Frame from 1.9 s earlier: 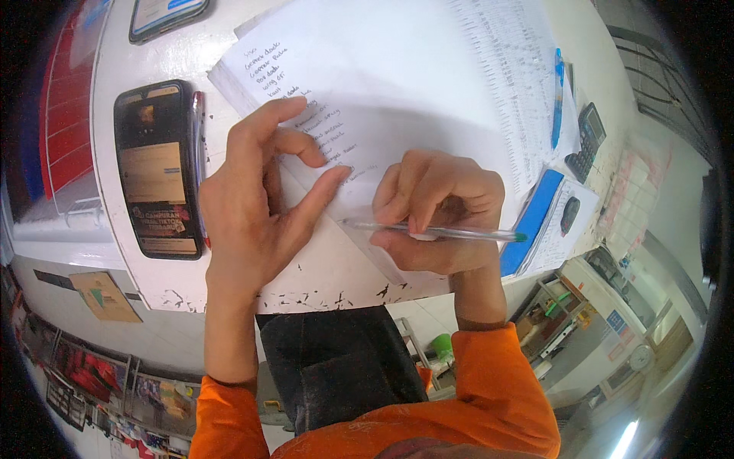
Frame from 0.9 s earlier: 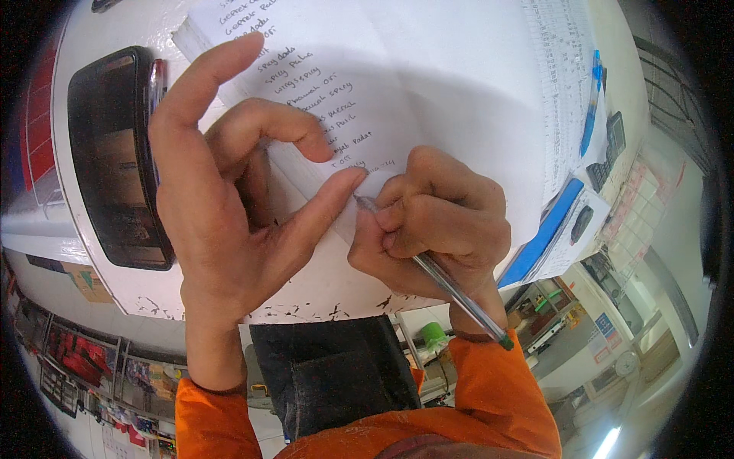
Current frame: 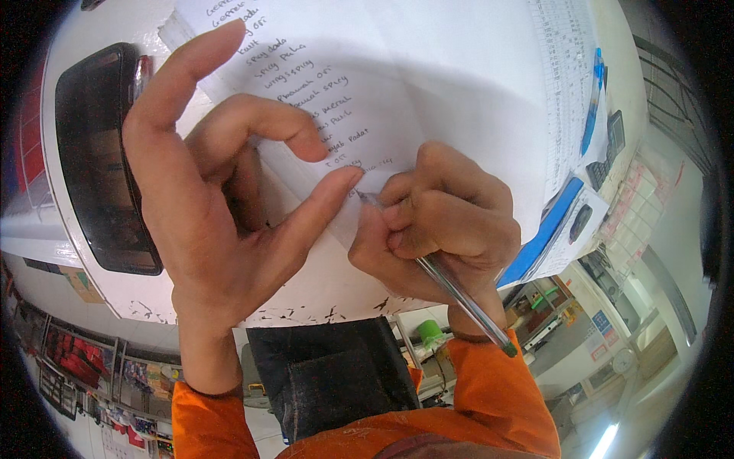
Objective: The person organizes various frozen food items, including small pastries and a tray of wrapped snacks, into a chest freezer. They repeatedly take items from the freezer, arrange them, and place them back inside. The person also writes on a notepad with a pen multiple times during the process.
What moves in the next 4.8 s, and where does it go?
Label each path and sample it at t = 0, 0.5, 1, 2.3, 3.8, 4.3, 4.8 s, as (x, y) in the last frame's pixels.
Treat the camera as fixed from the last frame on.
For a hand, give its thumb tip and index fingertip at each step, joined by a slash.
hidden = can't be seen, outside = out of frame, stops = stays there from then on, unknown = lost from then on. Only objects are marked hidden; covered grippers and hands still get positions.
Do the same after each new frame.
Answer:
clear ballpoint pen with green end: (437, 273) (441, 272) (445, 270) (449, 264) (486, 160) (501, 78) (443, 7)
left hand: (328, 173)/(222, 36) (338, 174)/(248, 21) (340, 171)/(270, 2) (335, 166)/(243, 39) (319, 122)/(263, 58) (288, 260)/(235, 198) (194, 332)/(193, 333)
right hand: (359, 216)/(411, 239) (362, 215)/(418, 238) (369, 208)/(419, 235) (377, 196)/(420, 230) (481, 92)/(457, 164) (464, 40)/(471, 108) (444, 23)/(453, 29)

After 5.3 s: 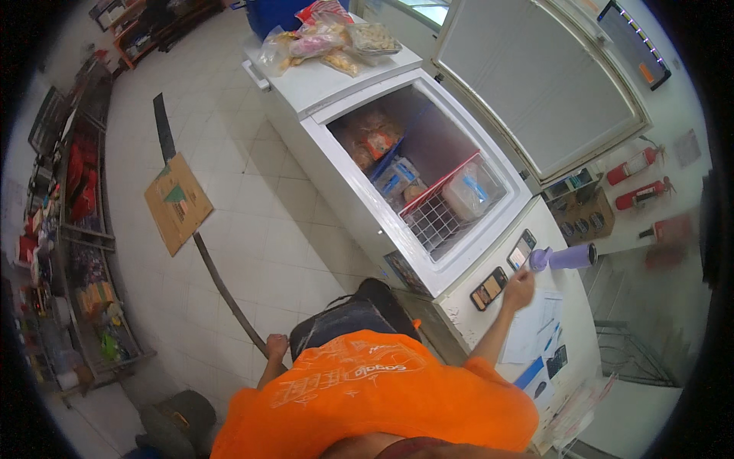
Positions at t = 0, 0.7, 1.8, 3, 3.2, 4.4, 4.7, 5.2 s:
plastic-wrapped metal tray of snacks: (373, 40) (373, 40) (315, 85) (305, 81) (307, 81) (310, 72) stops
left hand: (284, 337)/(280, 334) (239, 218)/(238, 220) (303, 92)/(304, 101) (286, 92)/(285, 103) (289, 93)/(289, 94) (301, 116)/(319, 98) stops
right hand: (522, 268)/(520, 276) (389, 70)/(387, 77) (352, 114)/(344, 125) (342, 115)/(341, 123) (341, 112)/(344, 122) (315, 107)/(331, 99) (317, 105)/(331, 97) (314, 106)/(326, 94)

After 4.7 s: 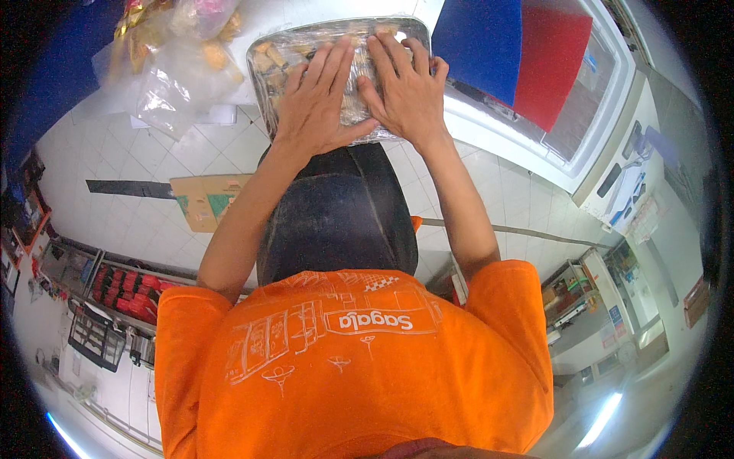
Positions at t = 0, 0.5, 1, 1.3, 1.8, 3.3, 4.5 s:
left hand: (375, 122)/(351, 50) (364, 120)/(346, 50) (371, 121)/(354, 51) (371, 123)/(352, 56) (363, 119)/(376, 80) (346, 103)/(345, 56) (347, 90)/(342, 46)
right hand: (365, 79)/(375, 43) (351, 78)/(351, 37) (386, 72)/(381, 34) (399, 82)/(388, 51) (415, 110)/(412, 81) (355, 115)/(356, 80) (411, 73)/(413, 41)

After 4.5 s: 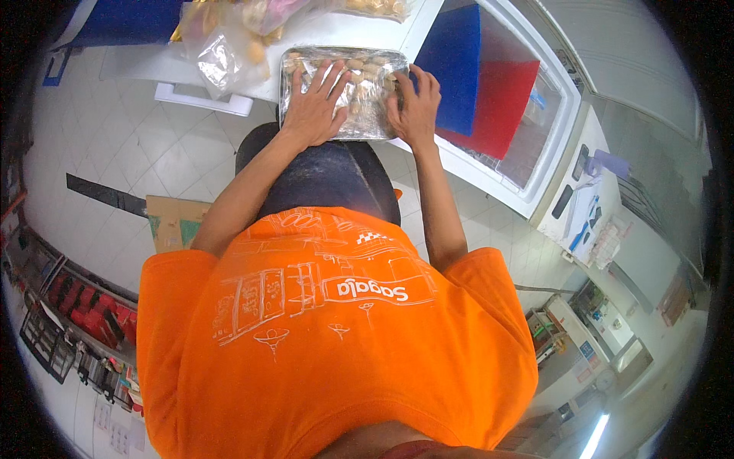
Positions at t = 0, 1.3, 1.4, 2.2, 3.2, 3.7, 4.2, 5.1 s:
left hand: (343, 106)/(346, 72) (342, 113)/(348, 76) (342, 112)/(348, 75) (343, 113)/(350, 70) (364, 122)/(350, 73) (368, 136)/(351, 74) (348, 126)/(350, 75) (346, 136)/(342, 73)
right hand: (393, 96)/(398, 72) (388, 108)/(381, 84) (389, 108)/(382, 84) (388, 96)/(384, 72) (385, 136)/(383, 112) (381, 144)/(376, 120) (372, 160)/(372, 137) (360, 154)/(349, 133)

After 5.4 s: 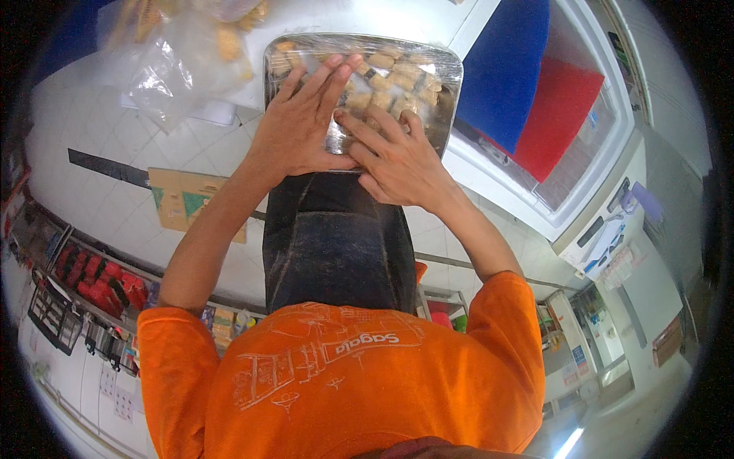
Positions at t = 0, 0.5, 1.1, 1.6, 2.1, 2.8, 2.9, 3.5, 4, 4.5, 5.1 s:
left hand: (355, 157)/(349, 65) (347, 177)/(348, 65) (344, 182)/(347, 69) (344, 177)/(346, 66) (339, 176)/(345, 66) (348, 149)/(349, 65) (349, 140)/(349, 65) (338, 119)/(339, 55) (340, 111)/(317, 56) (343, 112)/(344, 65) (344, 109)/(362, 72)
right hand: (366, 174)/(359, 149) (375, 177)/(364, 149) (376, 189)/(357, 161) (349, 197)/(347, 168) (337, 191)/(336, 164) (334, 184)/(350, 131) (322, 165)/(350, 104) (299, 132)/(343, 56) (320, 114)/(374, 59) (331, 122)/(363, 72) (326, 121)/(367, 76)

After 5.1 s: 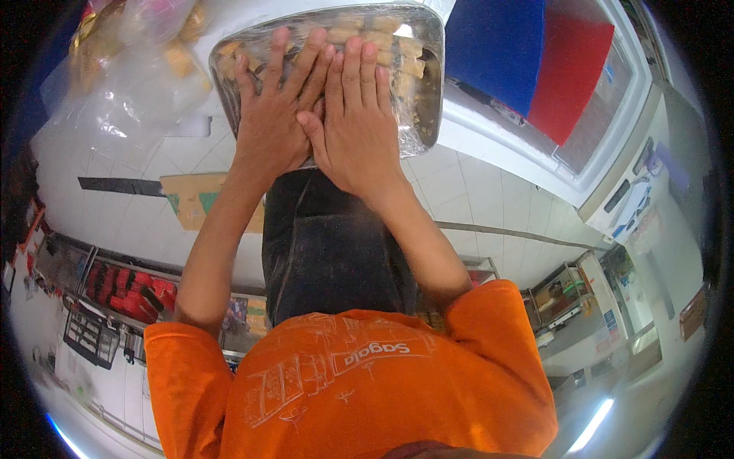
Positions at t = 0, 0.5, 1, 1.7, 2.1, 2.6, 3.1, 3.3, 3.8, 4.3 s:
left hand: (323, 95)/(335, 50) (335, 93)/(349, 43) (334, 95)/(341, 47) (331, 95)/(338, 45) unknown
right hand: (302, 112)/(340, 54) (419, 34)/(419, 7) (395, 28)/(403, 0) (410, 63)/outside (419, 66)/outside (365, 141)/(361, 109) (356, 165)/(365, 133) (355, 165)/(365, 133) (299, 88)/(337, 61) (333, 123)/(363, 110)

